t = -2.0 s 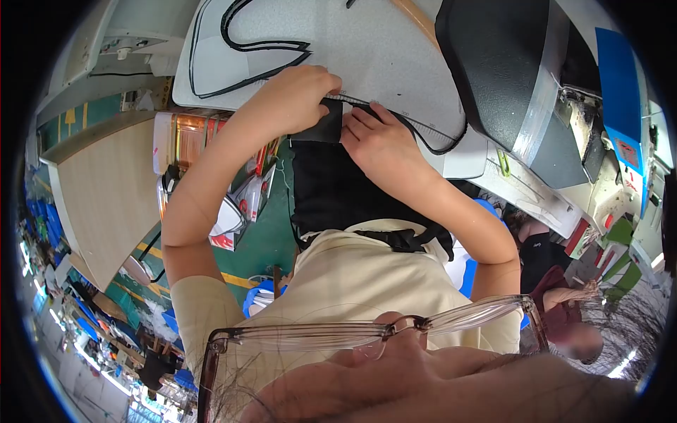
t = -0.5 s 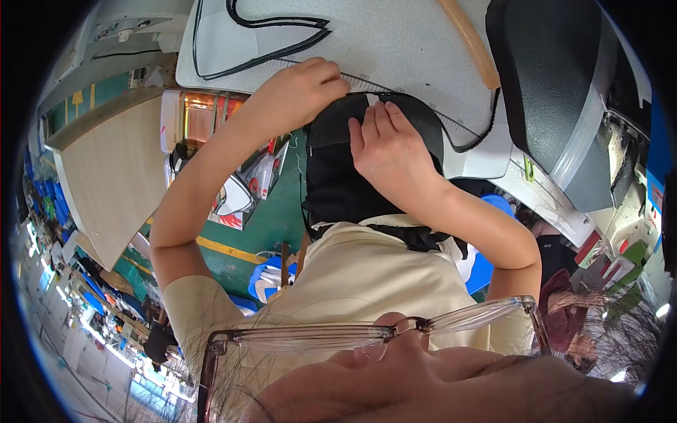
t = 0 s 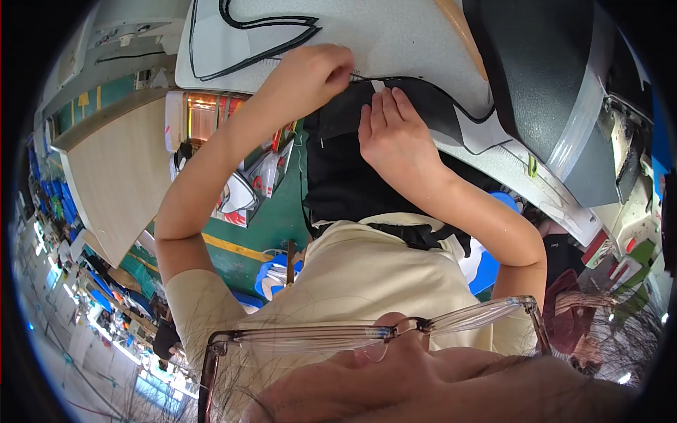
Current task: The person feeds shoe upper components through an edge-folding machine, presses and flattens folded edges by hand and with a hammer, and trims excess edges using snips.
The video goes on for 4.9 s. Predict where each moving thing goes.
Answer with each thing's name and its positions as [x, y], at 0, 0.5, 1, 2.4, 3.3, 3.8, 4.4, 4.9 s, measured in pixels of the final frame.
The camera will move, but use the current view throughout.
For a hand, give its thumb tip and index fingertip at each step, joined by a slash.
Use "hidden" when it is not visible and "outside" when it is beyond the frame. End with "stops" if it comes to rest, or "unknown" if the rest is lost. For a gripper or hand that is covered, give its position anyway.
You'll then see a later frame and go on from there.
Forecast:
black and grey shoe upper: [379, 97] [377, 95] [427, 101] [403, 103] [386, 111] [380, 110] [371, 112] [360, 115]
wooden-handled hammer: [457, 23] [457, 23] [457, 23] hidden [435, 114] [436, 110] [414, 110] [393, 107]
left hand: [349, 77]/[346, 65] [357, 68]/[353, 63] [361, 69]/[356, 61] [360, 84]/[362, 76] [354, 101]/[369, 84] [348, 104]/[363, 87] [338, 102]/[344, 80] [332, 104]/[331, 84]
right hand: [378, 135]/[374, 106] [381, 132]/[376, 104] [383, 132]/[377, 107] outside [406, 97]/[408, 90] [411, 95]/[410, 92] [396, 102]/[395, 89] [382, 99]/[379, 86]

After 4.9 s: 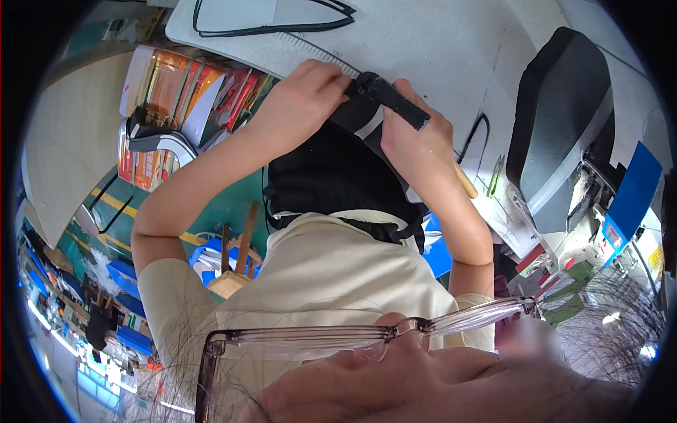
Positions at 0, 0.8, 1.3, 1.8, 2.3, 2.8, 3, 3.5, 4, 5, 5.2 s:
black and grey shoe upper: [364, 118] [362, 115] [363, 118] [369, 117] [360, 112] [361, 116] [360, 112] [371, 116] [376, 118] [381, 113] [383, 106]
wooden-handled hammer: [417, 127] [421, 121] [421, 129] [435, 127] [413, 117] [409, 111] [408, 108] [417, 104] [426, 119] [460, 160] [492, 166]
left hand: [337, 99]/[346, 80] [334, 88]/[340, 73] [334, 90]/[348, 72] [334, 96]/[346, 82] [334, 90]/[338, 75] [328, 103]/[339, 90] [331, 129]/[346, 117] [341, 131]/[356, 116] [342, 130]/[361, 116] [357, 131]/[371, 118] [355, 129]/[369, 118]
right hand: [391, 109]/[394, 97] [389, 103]/[391, 89] [390, 121]/[389, 95] [398, 98]/[400, 89] [382, 96]/[387, 89] [380, 101]/[387, 87] [376, 105]/[380, 80] [394, 103]/[390, 79] [402, 110]/[400, 96] [401, 103]/[413, 90] [419, 93]/[429, 88]

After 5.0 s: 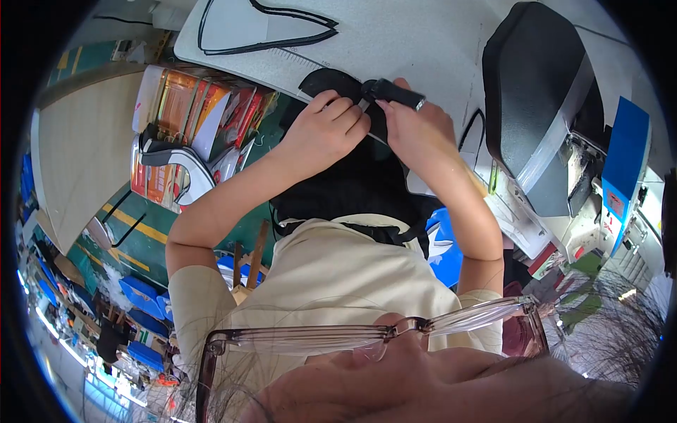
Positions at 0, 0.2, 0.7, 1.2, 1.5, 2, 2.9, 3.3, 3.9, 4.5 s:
black and grey shoe upper: [370, 114] [371, 108] [370, 110] [386, 118] [379, 121] [272, 158] outside hidden hidden hidden
stack of black and grey shoe uppers: [233, 25] [233, 25] [233, 25] [233, 25] [233, 25] [233, 25] [233, 25] outside outside [171, 351]
wooden-handled hammer: [423, 127] [397, 83] [419, 116] [467, 71] [432, 116] stops
left hand: [349, 133]/[361, 120] [348, 131]/[359, 120] [349, 132]/[362, 119] [349, 119]/[375, 92] [338, 116]/[364, 94] [211, 121]/[228, 72] [217, 0]/outside outside outside [159, 231]/[154, 104]
right hand: [387, 103]/[398, 90] [397, 88]/[406, 83] [394, 111]/[394, 102] [446, 66]/[452, 51] [396, 150]/[399, 133] [355, 260]/[323, 203] outside outside outside [252, 87]/[239, 17]

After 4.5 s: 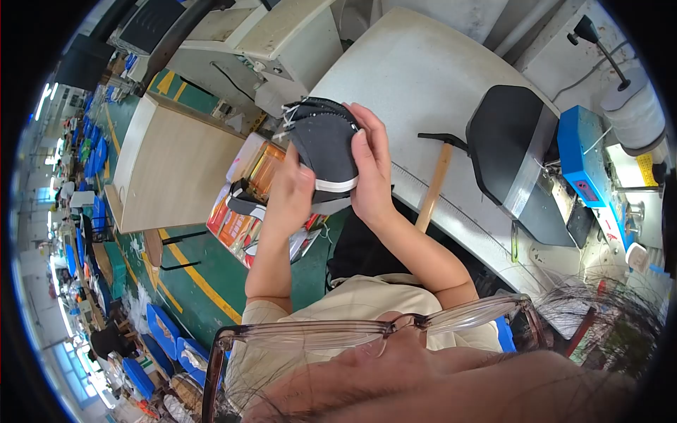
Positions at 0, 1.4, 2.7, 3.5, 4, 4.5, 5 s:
stack of black and grey shoe uppers: [323, 153] [374, 245] [320, 222] [325, 223] stops
green thread snips: [514, 241] [514, 241] [368, 212] [375, 216] stops
left hand: [308, 161]/[309, 129] [354, 290]/[368, 265] [357, 274]/[348, 230] [356, 277]/[354, 234] [356, 277]/[354, 235] [359, 274]/[350, 229] [359, 274]/[350, 229]
right hand: [357, 131]/[353, 107] [400, 259]/[398, 248] [372, 222]/[373, 206] [381, 221]/[381, 213] [379, 225]/[381, 217] [381, 222]/[380, 210] [382, 223]/[383, 211]

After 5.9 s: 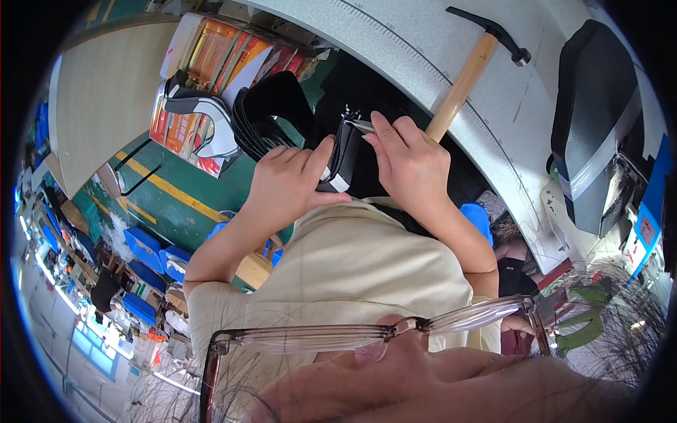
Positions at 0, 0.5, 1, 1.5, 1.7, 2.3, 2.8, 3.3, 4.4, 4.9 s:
stack of black and grey shoe uppers: [288, 135] [288, 134] [275, 133] [101, 249] [169, 139] [199, 128] stops
wooden-handled hammer: [470, 72] [470, 72] [470, 72] [470, 72] [470, 72] [470, 72] [470, 72] [465, 62] [542, 149] [542, 149]
green thread snips: [364, 127] [372, 124] [383, 114] [389, 109] [415, 110] [532, 181] [542, 177] stops
stack of white shoe pieces: hidden hidden hidden hidden hidden hidden [440, 230] [440, 230] [432, 219] [433, 224]
left hand: [345, 203]/[327, 139] [346, 202]/[325, 138] [335, 191]/[308, 133] [131, 154]/[143, 150] [149, 113]/[135, 128] [216, 100]/[182, 99] [275, 48]/[258, 25] [445, 74]/[459, 41] [487, 115]/[499, 102] [486, 116]/[501, 106]
right hand: [370, 141]/[377, 118] [376, 135]/[382, 116] [386, 124]/[390, 106] [388, 118]/[384, 94] [411, 120]/[406, 94] [531, 183]/[541, 181] [499, 390]/[500, 387] [451, 303]/[456, 302] [427, 212]/[427, 205] [430, 215]/[429, 205]

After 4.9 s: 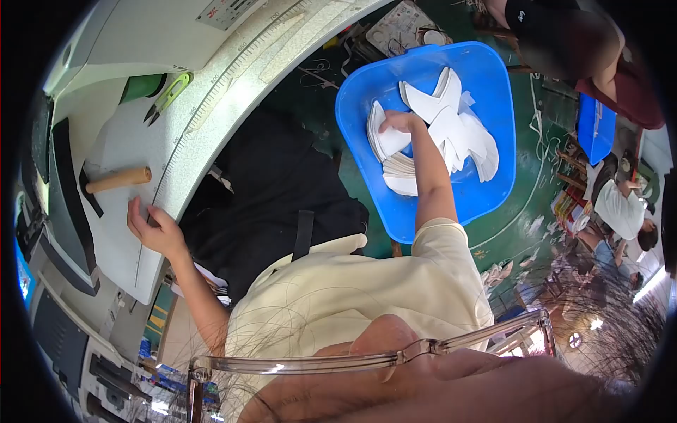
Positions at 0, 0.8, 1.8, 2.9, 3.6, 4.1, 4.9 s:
green thread snips: [168, 97] [168, 97] [182, 112] [181, 137] [68, 242] [62, 232] [108, 243]
stack of white shoe pieces: [385, 135] [155, 325] [145, 264] [141, 280] stops
single white shoe piece: hidden hidden hidden hidden [95, 280] [111, 287] [109, 282]
left hand: [149, 206]/[136, 197] [185, 292]/[160, 276] [131, 216]/[120, 212] [132, 218]/[122, 221] [73, 265]/[55, 256] [73, 259]/[60, 243] [70, 259]/[49, 240]
right hand: [379, 129]/[377, 119] [160, 272]/[148, 255] [186, 117]/[172, 108] [165, 151]/[193, 153] [68, 260]/[56, 245] [61, 248]/[49, 229] [105, 250]/[94, 242]

